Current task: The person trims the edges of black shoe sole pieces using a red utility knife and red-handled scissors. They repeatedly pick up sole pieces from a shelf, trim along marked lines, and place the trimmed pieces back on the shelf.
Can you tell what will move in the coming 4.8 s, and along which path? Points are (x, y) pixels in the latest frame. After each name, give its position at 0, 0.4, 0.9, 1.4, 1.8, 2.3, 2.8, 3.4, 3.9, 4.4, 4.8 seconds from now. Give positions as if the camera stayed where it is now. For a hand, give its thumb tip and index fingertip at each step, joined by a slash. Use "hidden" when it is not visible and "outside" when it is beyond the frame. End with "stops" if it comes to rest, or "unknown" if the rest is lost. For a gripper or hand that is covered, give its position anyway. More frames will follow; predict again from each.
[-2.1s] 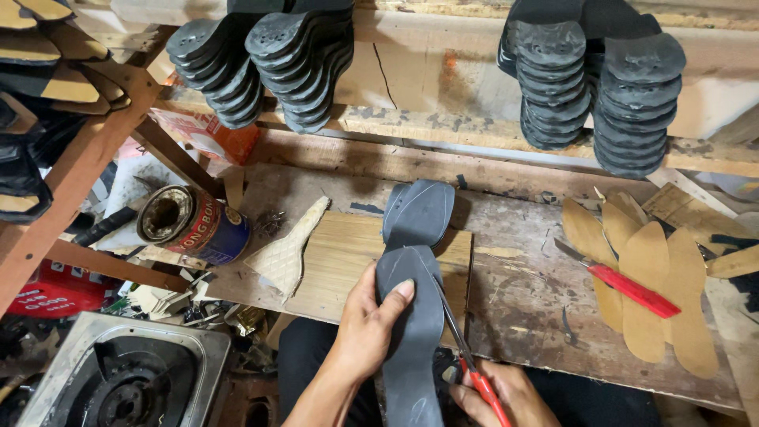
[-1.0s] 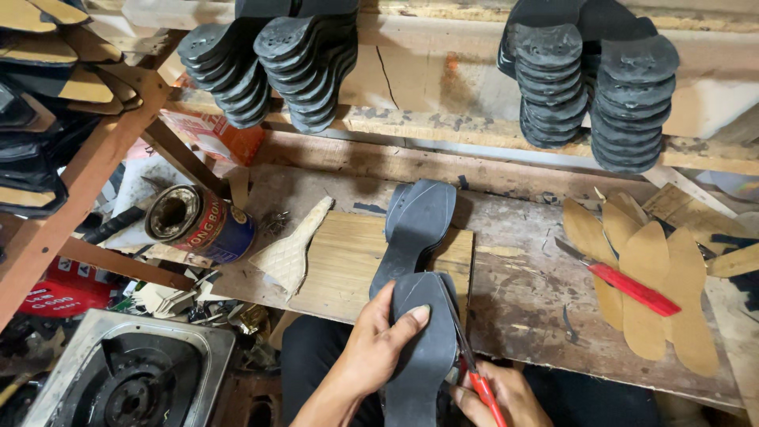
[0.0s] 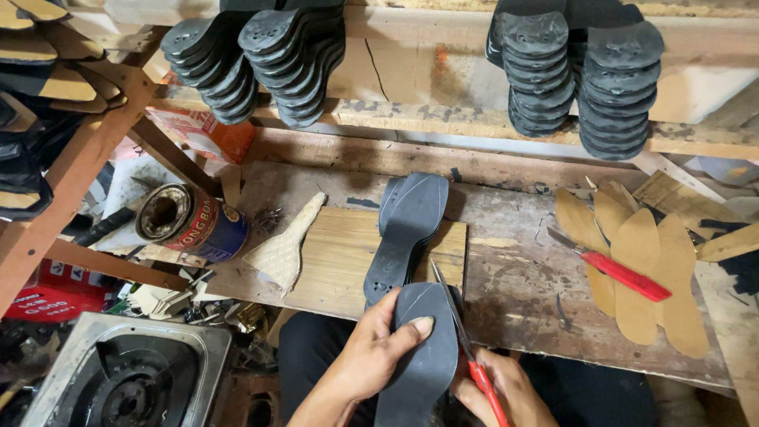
black shoe sole: (414, 384) (408, 387) (401, 389) (381, 395) (351, 394) (359, 275) (356, 280) (360, 281) (364, 272) stops
red-handled scissors: (471, 359) (469, 352) (471, 348) (491, 363) (504, 369) (476, 344) (471, 343) (474, 350) (479, 360) (480, 363) (481, 366)
left hand: (427, 323)/(434, 301) (427, 325)/(435, 302) (430, 331)/(438, 310) (422, 348)/(436, 328) (416, 338)/(432, 327) (419, 292)/(415, 274) (416, 295)/(406, 278) (420, 299)/(411, 284) (419, 302)/(412, 284) stops
right hand: (454, 381)/(444, 354) (457, 382)/(450, 363) (460, 379)/(444, 358) (483, 398)/(496, 391) (506, 405)/(523, 402) (462, 377)/(467, 380) (457, 374)/(456, 368) (461, 381)/(462, 375) (470, 395)/(478, 392) (470, 400)/(474, 394) (476, 405)/(484, 398)

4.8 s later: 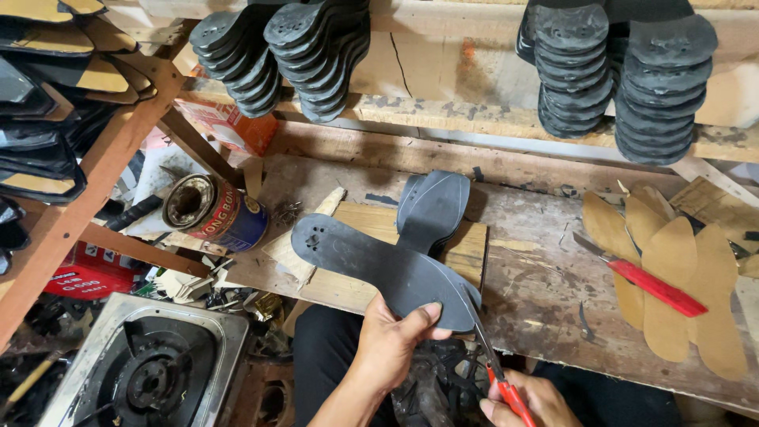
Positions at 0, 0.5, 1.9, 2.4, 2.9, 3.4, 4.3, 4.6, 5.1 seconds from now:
black shoe sole: (384, 266) (386, 264) (399, 280) (405, 290) (409, 295) (415, 304) (384, 301) (333, 223) (315, 233)
red-handled scissors: (496, 370) (495, 374) (487, 370) (486, 369) (487, 368) (490, 368) (515, 317) (536, 276) (507, 280)
left hand: (434, 306)/(427, 283) (436, 310)/(432, 289) (431, 316)/(427, 290) (433, 330)/(432, 297) (439, 343)/(439, 317) (445, 353)/(446, 325) (321, 277)/(320, 260) (305, 271)/(298, 253) (277, 283)/(261, 267)
right hand: (489, 409)/(497, 403) (488, 411)/(497, 406) (481, 406)/(495, 407) (475, 403)/(483, 394) (481, 400)/(480, 384) (483, 396)/(467, 378) (500, 345)/(509, 359) (514, 290)/(522, 301) (497, 297)/(531, 301)

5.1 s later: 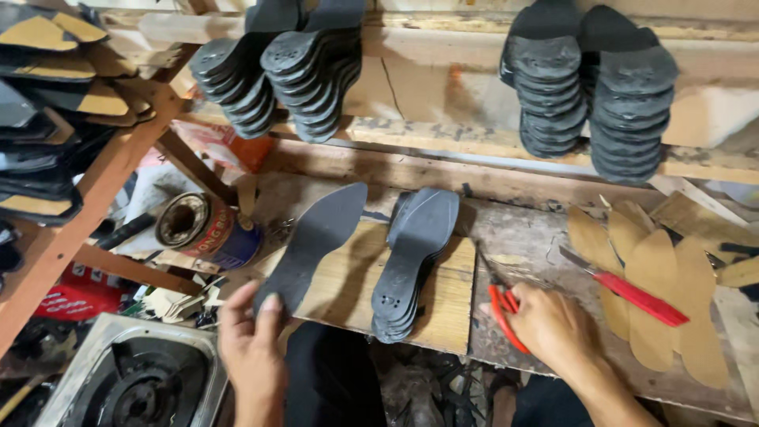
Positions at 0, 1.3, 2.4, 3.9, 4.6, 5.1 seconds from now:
black shoe sole: (308, 249) (442, 364) (435, 369) (336, 254) stops
red utility knife: (626, 289) (491, 316) (483, 315) (561, 272) (578, 275) (575, 276)
left hand: (270, 300)/(254, 284) (452, 311)/(453, 301) (450, 327)/(451, 317) (349, 294)/(344, 272) unknown
right hand: (489, 311)/(522, 314) (503, 341)/(481, 307) (498, 338)/(482, 305) (550, 281)/(548, 257) (553, 280)/(553, 261) (528, 317)/(529, 303)

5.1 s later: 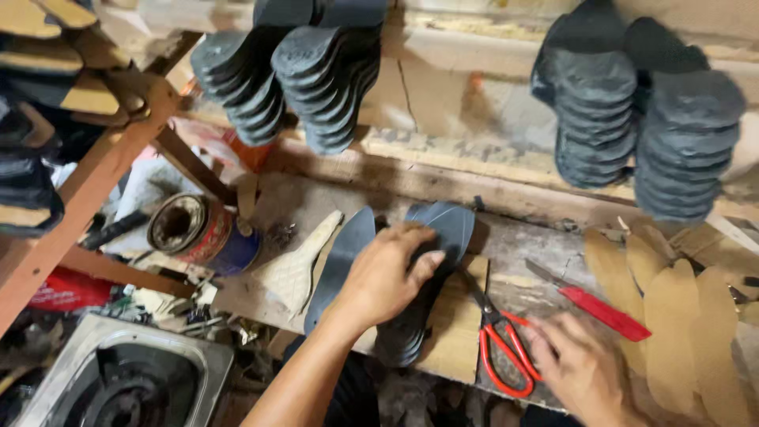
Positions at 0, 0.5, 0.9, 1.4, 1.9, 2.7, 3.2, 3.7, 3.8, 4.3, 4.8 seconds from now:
black shoe sole: (427, 273) (426, 275) (422, 261) (412, 314) (432, 338) (432, 351) (419, 356) (422, 365) (421, 364) (414, 370) (415, 379)
red-handled scissors: (496, 326) (497, 326) (494, 326) (527, 332) (476, 362) (480, 376) (475, 383) (471, 382) (472, 381) (474, 388) (476, 389)
left hand: (439, 262)/(429, 238) (443, 274)/(425, 201) (437, 234)/(436, 217) (411, 273)/(413, 261) (427, 299)/(428, 281) (430, 317)/(432, 299) (412, 308)/(410, 281) (418, 316)/(413, 283) (418, 315)/(413, 282) (416, 321)/(414, 287) (420, 327)/(420, 294)
right hand: (535, 338)/(537, 323) (515, 365)/(516, 323) (500, 364)/(507, 316) (513, 379)/(507, 349) (471, 383)/(462, 353) (484, 379)/(466, 378) (474, 400)/(467, 394) (469, 408)/(467, 398) (467, 408)/(467, 400) (466, 416)/(471, 411) (464, 416)/(475, 415)

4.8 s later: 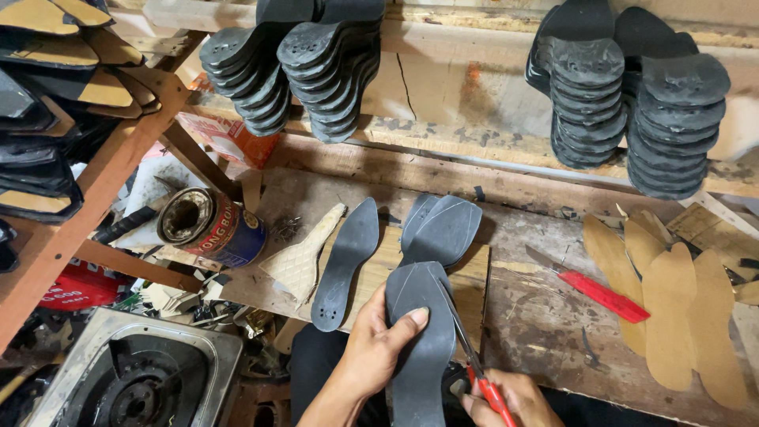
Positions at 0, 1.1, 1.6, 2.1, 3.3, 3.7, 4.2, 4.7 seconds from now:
black shoe sole: (420, 365) (425, 383) (422, 391) (420, 401) (378, 411) (370, 281) (367, 277) (370, 275)
red-handled scissors: (479, 374) (478, 374) (476, 373) (479, 367) (512, 395) (494, 355) (479, 349) (481, 353)
left hand: (424, 314)/(423, 283) (437, 337)/(439, 303) (437, 346)/(442, 313) (441, 362)/(449, 324) (410, 389)/(429, 366) (437, 328)/(442, 292) (432, 302)/(428, 287) (433, 304)/(427, 290)
right hand: (468, 404)/(479, 402) (464, 402)/(474, 401) (465, 401)/(473, 397) (467, 398)/(447, 367) outside/(542, 424) (482, 394)/(490, 392) (463, 384)/(464, 367) (465, 386)/(468, 372)

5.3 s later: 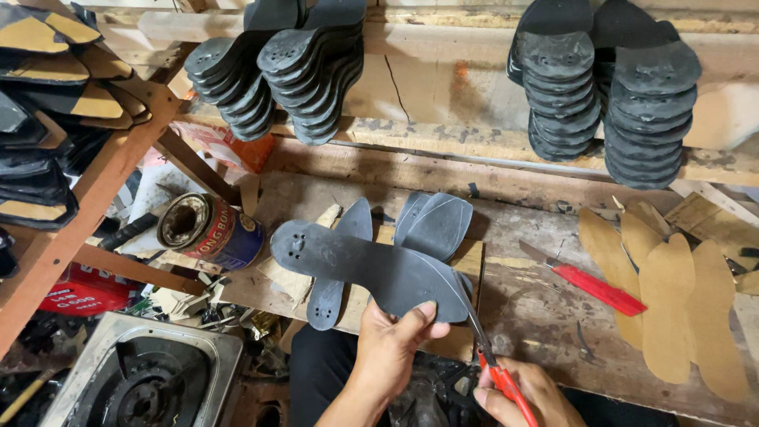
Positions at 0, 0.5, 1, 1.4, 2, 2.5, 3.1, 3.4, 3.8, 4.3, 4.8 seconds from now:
black shoe sole: (370, 266) (376, 267) (384, 271) (385, 271) (396, 278) (405, 289) (412, 296) (410, 300) (415, 304) (394, 287) (396, 294)
red-handled scissors: (490, 359) (497, 370) (488, 367) (494, 378) (493, 379) (486, 371) (493, 368) (496, 372) (496, 370) (511, 324) (515, 312)
left hand: (429, 305)/(425, 286) (430, 311)/(425, 289) (434, 312)/(431, 292) (433, 320)/(432, 298) (442, 335)/(445, 317) (439, 329)/(434, 300) (442, 337)/(441, 311) (441, 343)/(442, 317) (444, 349)/(443, 320) (423, 320)/(423, 298) (432, 321)/(431, 306)
right hand: (483, 397)/(490, 393) (492, 407)/(504, 404) (479, 403)/(482, 395) (486, 412)/(499, 412) (482, 410)/(493, 410) (475, 395)/(477, 384) (483, 393)/(485, 385) (486, 400)/(497, 396) (485, 393)/(482, 381) (498, 341)/(525, 340) (515, 324)/(521, 301)

